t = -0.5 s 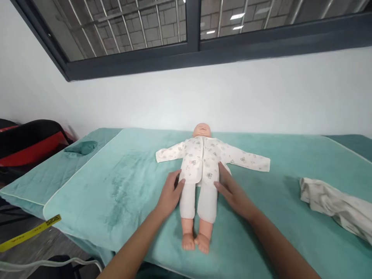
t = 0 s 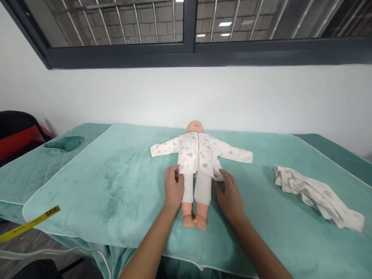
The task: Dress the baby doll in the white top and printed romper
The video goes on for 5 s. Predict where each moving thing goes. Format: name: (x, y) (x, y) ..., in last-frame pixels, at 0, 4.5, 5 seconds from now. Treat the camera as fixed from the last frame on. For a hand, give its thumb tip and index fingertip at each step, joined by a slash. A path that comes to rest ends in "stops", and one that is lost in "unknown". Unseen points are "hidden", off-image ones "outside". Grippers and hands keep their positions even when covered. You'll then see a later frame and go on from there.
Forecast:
white baby top: (199, 153) (210, 159) (210, 159)

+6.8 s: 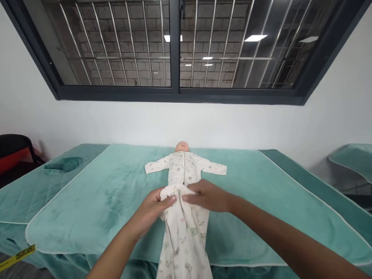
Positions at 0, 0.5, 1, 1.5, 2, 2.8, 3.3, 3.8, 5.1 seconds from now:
printed white romper pants: (185, 231) (176, 214) (171, 205) (165, 210) (167, 217) (177, 239) (174, 263) (179, 239) (175, 212)
baby doll: (184, 174) (184, 174) (184, 174) (184, 174) (184, 174) (184, 174) (184, 174) (184, 174) (187, 182)
left hand: (179, 198)/(180, 204) (174, 183)/(171, 189) (178, 182)/(178, 178) (167, 181)/(168, 182) (169, 191)/(169, 189) (174, 241)/(180, 231) (176, 261)/(183, 254) (179, 217)/(185, 215) (176, 186)/(176, 183)
right hand: (184, 202)/(201, 200) (180, 165)/(184, 177) (178, 158)/(174, 168) (169, 200)/(169, 206) (168, 222)/(161, 215) (192, 212)/(180, 209) (187, 274)/(172, 255) (192, 222)/(193, 222) (204, 194)/(202, 192)

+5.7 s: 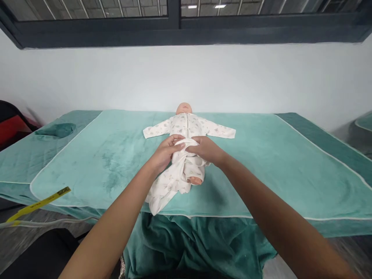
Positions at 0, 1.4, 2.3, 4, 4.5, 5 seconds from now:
printed white romper pants: (177, 172) (180, 171) (178, 170) (182, 184) (178, 176) (178, 172)
baby doll: (187, 137) (187, 137) (187, 137) (187, 137) (187, 137) (177, 145)
left hand: (187, 147)/(185, 140) (186, 158)/(187, 156) (178, 151)/(180, 150) (173, 184)/(173, 173) (166, 175)/(167, 170) (174, 178)/(169, 168)
right hand: (186, 150)/(190, 151) (181, 150)/(177, 148) (179, 169)/(175, 165) (175, 174)/(177, 170) (174, 165)/(179, 164) (179, 161)/(179, 159)

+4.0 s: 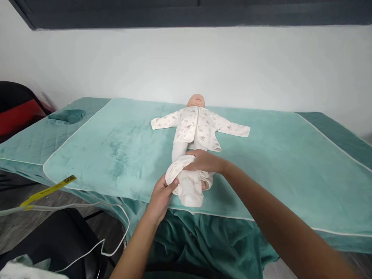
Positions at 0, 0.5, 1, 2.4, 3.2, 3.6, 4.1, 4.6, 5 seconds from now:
printed white romper pants: (189, 181) (185, 171) (186, 168) (185, 166) (185, 165) (185, 165) (183, 164) (183, 167) (181, 169)
left hand: (179, 180)/(179, 168) (172, 170)/(173, 165) (181, 174)/(176, 162) (173, 173)/(168, 160) (175, 173)/(174, 163) (175, 169)/(173, 159) (178, 185)/(168, 162) (176, 172)/(163, 159) (173, 186)/(165, 168)
right hand: (182, 169)/(183, 166) (181, 160)/(186, 160) (187, 156)/(187, 154) (188, 155)/(189, 153) (187, 156)/(188, 156) (187, 157)/(188, 156) (188, 157)/(187, 157) (179, 165)/(183, 154) (181, 168)/(185, 164)

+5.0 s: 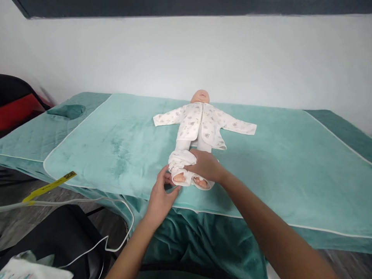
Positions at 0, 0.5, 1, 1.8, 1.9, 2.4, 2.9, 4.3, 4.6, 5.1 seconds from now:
printed white romper pants: (185, 167) (188, 166) (189, 166) (195, 166) (195, 166) (192, 171) (198, 167) (202, 161) (201, 161) (197, 158)
left hand: (178, 185)/(169, 166) (172, 173)/(170, 159) (163, 176)/(168, 165) (159, 132)/(158, 132) (160, 135)/(158, 132) (180, 165)/(184, 161) (187, 163)/(188, 166) (186, 153)/(186, 147) (188, 156)/(187, 151) (186, 145)/(181, 145)
right hand: (186, 166)/(190, 162) (188, 163)/(193, 161) (192, 163)/(192, 151) (246, 137)/(247, 140) (245, 142)/(249, 141) (212, 172)/(212, 172) (209, 145)/(213, 145) (213, 135)/(213, 135) (213, 142)/(213, 134) (210, 142)/(205, 134)

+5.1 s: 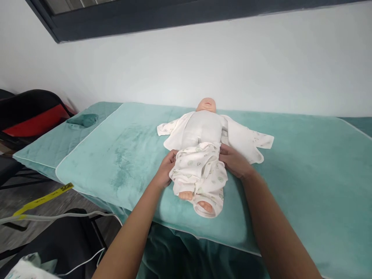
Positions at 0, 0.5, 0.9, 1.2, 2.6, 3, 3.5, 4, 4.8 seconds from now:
printed white romper pants: (199, 174) (201, 172) (208, 172) (208, 173) (210, 176) (210, 177) (201, 169) stops
left hand: (185, 161)/(180, 160) (179, 152)/(176, 151) (187, 156)/(188, 150) (189, 165)/(189, 154) (192, 154)/(190, 155) (191, 152)/(187, 155) (186, 129)/(182, 131) (190, 131)/(186, 133) (190, 125)/(188, 128)
right hand: (212, 159)/(208, 148) (215, 153)/(211, 149) (223, 146)/(220, 145) (222, 146)/(219, 141) (225, 146)/(225, 143) (223, 146)/(225, 144) (219, 129)/(220, 134) (218, 126)/(217, 131) (220, 123)/(221, 124)

